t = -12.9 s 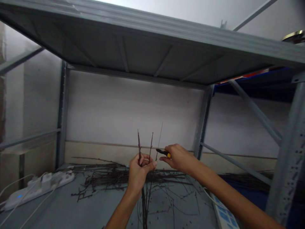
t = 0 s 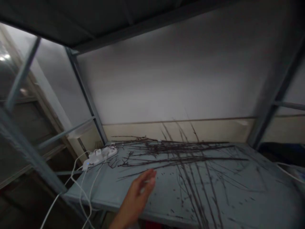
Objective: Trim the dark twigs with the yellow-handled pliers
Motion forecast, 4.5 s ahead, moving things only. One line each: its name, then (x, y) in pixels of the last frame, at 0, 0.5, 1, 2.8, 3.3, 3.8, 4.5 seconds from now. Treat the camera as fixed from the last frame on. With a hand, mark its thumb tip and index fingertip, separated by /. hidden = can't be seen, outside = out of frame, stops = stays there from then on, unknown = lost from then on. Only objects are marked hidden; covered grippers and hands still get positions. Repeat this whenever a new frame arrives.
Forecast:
yellow-handled pliers: hidden outside (203, 220) (200, 214) outside outside (201, 197)
bunch of long dark twigs: hidden (198, 182) (176, 164) (171, 164) (161, 162) (167, 164) (169, 165)
left hand: (151, 181)/(153, 169) (189, 192)/(187, 189) (181, 189)/(166, 167) (171, 191)/(166, 185) (162, 187)/(157, 180) (168, 195)/(161, 180) (175, 198)/(175, 193)

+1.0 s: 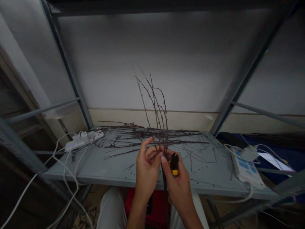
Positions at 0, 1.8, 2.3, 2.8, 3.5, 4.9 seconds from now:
yellow-handled pliers: (175, 170) (173, 169) (181, 177) (190, 187) (176, 156) (174, 160)
bunch of long dark twigs: (161, 137) (156, 139) (149, 137) (153, 138) stops
left hand: (163, 152)/(153, 140) (154, 157)/(150, 154) (148, 154)/(143, 151) (152, 158)/(147, 150) (157, 159)/(157, 157) (158, 160)/(158, 163)
right hand: (164, 158)/(165, 151) (160, 159)/(162, 163) unknown

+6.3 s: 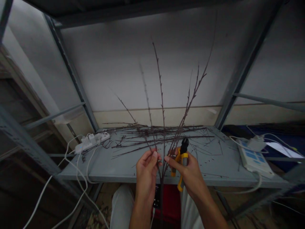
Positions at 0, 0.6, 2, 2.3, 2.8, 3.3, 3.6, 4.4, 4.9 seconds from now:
yellow-handled pliers: (183, 158) (183, 163) (175, 171) (177, 175) (183, 154) (174, 149) (172, 150) (171, 130) (176, 122)
bunch of long dark twigs: (163, 139) (164, 150) (155, 148) (154, 147) (155, 149) (153, 148) (152, 148) (154, 143) (158, 140)
left hand: (158, 154)/(157, 151) (165, 158)/(159, 161) (155, 153)/(150, 160) (154, 152)/(150, 159) (157, 153)/(154, 156) (157, 153)/(147, 163) (156, 153)/(148, 161) (159, 152)/(155, 158) (166, 152)/(163, 157)
right hand: (167, 156)/(175, 156) (168, 161)/(175, 161) (162, 177)/(167, 168) (164, 182)/(168, 173) (183, 155)/(177, 150) (175, 149)/(164, 138) (176, 150)/(163, 141) (157, 131)/(160, 131) (163, 123)/(165, 124)

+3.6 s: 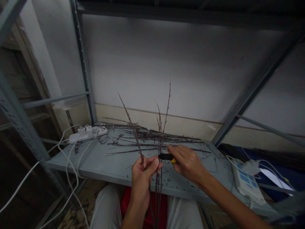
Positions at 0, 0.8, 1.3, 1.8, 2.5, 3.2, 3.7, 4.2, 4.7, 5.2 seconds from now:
yellow-handled pliers: (173, 159) (179, 139) (188, 132) (189, 134) (198, 138) (192, 142) (206, 118) (213, 112) (225, 113) (223, 118)
bunch of long dark twigs: (155, 153) (159, 149) (164, 146) (167, 142) (166, 143) (164, 141) (170, 136) (176, 134) (179, 135) (180, 149)
left hand: (160, 159)/(149, 166) (164, 159)/(156, 164) (171, 160)/(165, 165) (172, 149)/(168, 151) (173, 146)/(163, 152) (168, 143)/(159, 151) (174, 144)/(165, 151) (182, 141)/(177, 145) (182, 133)/(178, 129) (180, 148)/(174, 136)
right hand: (178, 159)/(166, 148) (166, 137)/(167, 137) (174, 131)/(175, 132) (175, 132)/(177, 135) (199, 140)/(189, 132) (191, 143)/(183, 138) (191, 113)/(190, 117) (198, 108)/(197, 114) (206, 107)/(204, 113) (205, 115)/(204, 115)

